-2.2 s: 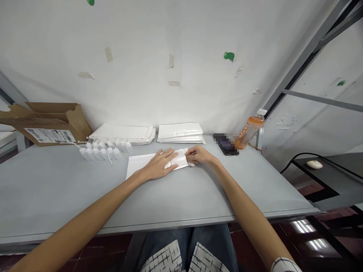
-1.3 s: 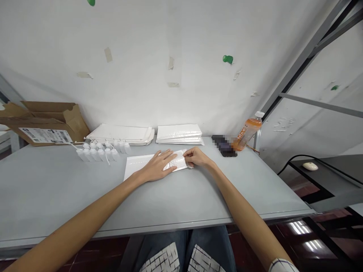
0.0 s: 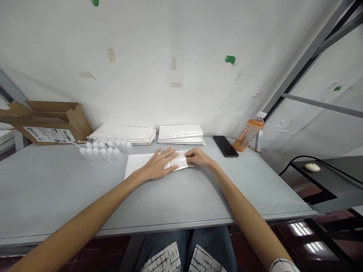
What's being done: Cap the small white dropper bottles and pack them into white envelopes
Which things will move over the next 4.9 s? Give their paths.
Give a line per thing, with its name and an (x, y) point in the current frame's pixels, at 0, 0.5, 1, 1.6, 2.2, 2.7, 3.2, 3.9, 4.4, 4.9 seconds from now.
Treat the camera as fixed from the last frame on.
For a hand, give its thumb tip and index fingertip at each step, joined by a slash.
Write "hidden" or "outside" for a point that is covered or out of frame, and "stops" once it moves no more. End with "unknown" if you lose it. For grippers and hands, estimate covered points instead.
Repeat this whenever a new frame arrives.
small white dropper bottle: (129, 147) (129, 147) (128, 148) (162, 149) (184, 149) (186, 153) (184, 154) hidden hidden hidden
left hand: (178, 166)/(180, 155) (131, 130)/(132, 131) (129, 136)/(127, 140) (159, 140)/(160, 143) (171, 158)/(173, 152) (173, 165)/(178, 159) stops
right hand: (185, 161)/(191, 164) (185, 158)/(189, 162) (184, 157)/(188, 162) (174, 153)/(175, 154) (186, 144)/(188, 145) (190, 149)/(192, 149) (186, 157)/(186, 159) (183, 160)/(181, 162) (185, 158)/(184, 159) (184, 160)/(182, 163)

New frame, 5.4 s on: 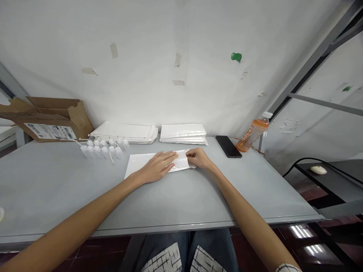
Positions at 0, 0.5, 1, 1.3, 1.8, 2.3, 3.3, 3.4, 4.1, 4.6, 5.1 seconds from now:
white padded envelope: (160, 163) (159, 164) (160, 163) (160, 163) (160, 163) (161, 164) (161, 163) (161, 163) (158, 164) (157, 164) (153, 163)
left hand: (174, 164)/(180, 157) (174, 164)/(180, 157) (174, 164)/(179, 157) (174, 164)/(180, 158) (174, 165)/(180, 158) (174, 165)/(180, 158) (175, 167)/(181, 160) (176, 169)/(181, 161) (178, 172)/(180, 159) (175, 167)/(177, 162) (173, 165)/(180, 158)
right hand: (187, 159)/(183, 161) (186, 160)/(187, 164) (187, 159)/(187, 161) (188, 160)/(189, 161) (189, 162)/(191, 161) (188, 162)/(190, 162) (191, 154)/(195, 158) (190, 154)/(194, 159) (183, 158)/(182, 160) (190, 164)/(179, 160) (182, 154)/(178, 156)

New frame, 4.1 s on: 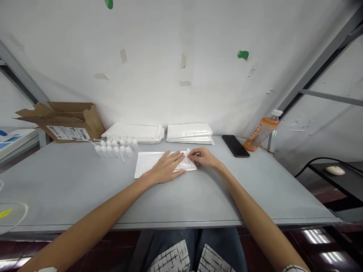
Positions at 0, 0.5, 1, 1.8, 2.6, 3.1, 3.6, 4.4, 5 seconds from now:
white padded envelope: (166, 163) (165, 163) (161, 162) (158, 160) (187, 122) (186, 123) (186, 132) (186, 128) (186, 128)
left hand: (186, 171)/(187, 158) (182, 166)/(184, 161) (180, 164)/(187, 157) (176, 157)/(186, 156) (177, 154)/(177, 149) (179, 157)/(178, 158) (182, 162)/(178, 162) (175, 152)/(174, 156) (103, 117)/(107, 129)
right hand: (190, 157)/(188, 159) (197, 163)/(186, 159) (189, 154)/(185, 155) (187, 153)/(185, 152) (207, 123)/(210, 122) (203, 125)/(205, 127) (185, 137)/(189, 127) (185, 132)/(187, 124) (147, 138)/(145, 136)

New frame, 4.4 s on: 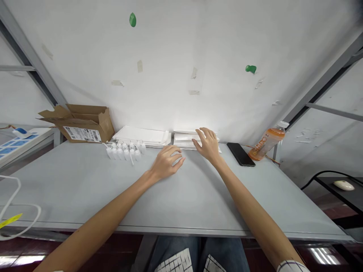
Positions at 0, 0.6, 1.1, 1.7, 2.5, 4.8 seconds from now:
white padded envelope: (141, 134) (139, 134) (136, 115) (194, 145) (183, 169) (182, 171)
left hand: (184, 158)/(182, 161) (118, 121)/(120, 132) (118, 120)/(123, 131) (141, 126)/(144, 130) (179, 163)/(174, 171) (133, 126)/(136, 136)
right hand: (192, 139)/(194, 131) (154, 142)/(152, 140) (160, 124)/(156, 125) (217, 148)/(209, 149) (198, 171)/(198, 174) (183, 137)/(184, 142)

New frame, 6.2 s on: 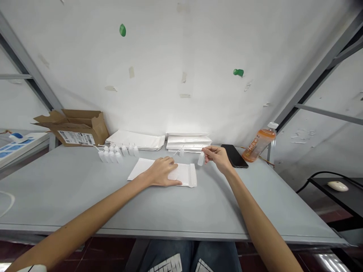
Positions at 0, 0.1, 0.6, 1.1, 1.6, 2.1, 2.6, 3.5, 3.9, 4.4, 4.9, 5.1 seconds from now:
small white dropper bottle: (201, 159) (198, 160) (194, 164) (195, 167) (188, 167) hidden hidden hidden hidden hidden hidden hidden
left hand: (181, 183)/(174, 172) (183, 185)/(175, 172) (179, 178)/(179, 169) (177, 170)/(177, 173) (176, 166)/(177, 169) stops
right hand: (203, 149)/(204, 154) (201, 149)/(201, 154) (197, 160)/(199, 163) (200, 164)/(203, 166) (187, 171)/(189, 173) (190, 171)/(189, 171) (188, 171)/(187, 170) (187, 170)/(186, 170) (189, 170)/(188, 171) (184, 170)/(183, 170) stops

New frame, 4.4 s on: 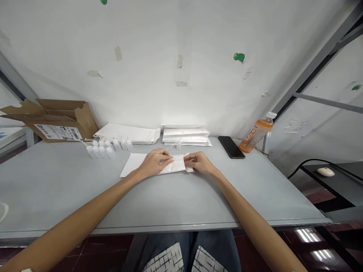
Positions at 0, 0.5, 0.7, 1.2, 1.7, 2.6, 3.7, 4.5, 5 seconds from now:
small white dropper bottle: (179, 145) (179, 145) (179, 145) (179, 145) (179, 145) (179, 145) (188, 159) hidden hidden
left hand: (172, 159)/(173, 161) (172, 159)/(173, 161) (172, 159)/(173, 161) (172, 159)/(173, 161) (172, 159)/(172, 161) (175, 163)/(173, 162) (172, 159)/(172, 162) (172, 159)/(172, 163) (171, 184)/(176, 160)
right hand: (182, 164)/(180, 163) (183, 164)/(182, 163) (184, 163)/(183, 163) (184, 163)/(182, 161) (187, 168)/(179, 157) (188, 141)/(189, 141) (191, 156)/(191, 159) (179, 168)/(181, 173) (182, 165)/(182, 167)

